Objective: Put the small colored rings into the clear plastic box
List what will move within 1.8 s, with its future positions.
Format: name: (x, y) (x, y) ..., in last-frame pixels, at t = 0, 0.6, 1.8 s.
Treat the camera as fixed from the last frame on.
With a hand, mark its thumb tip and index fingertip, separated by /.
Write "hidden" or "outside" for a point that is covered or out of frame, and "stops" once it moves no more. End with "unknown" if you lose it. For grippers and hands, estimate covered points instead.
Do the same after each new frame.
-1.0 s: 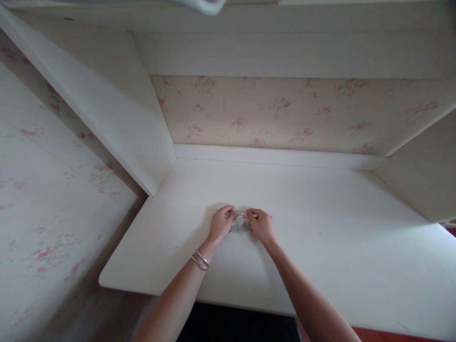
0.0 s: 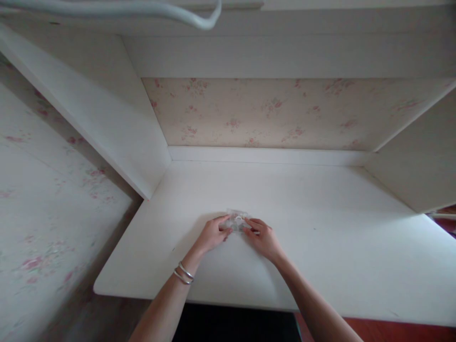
small clear plastic box: (237, 222) (250, 231) (320, 207)
left hand: (234, 229)/(232, 215) (241, 232)/(243, 226) (242, 239)/(246, 241)
right hand: (246, 228)/(242, 219) (248, 237)/(253, 221) (313, 208)/(321, 199)

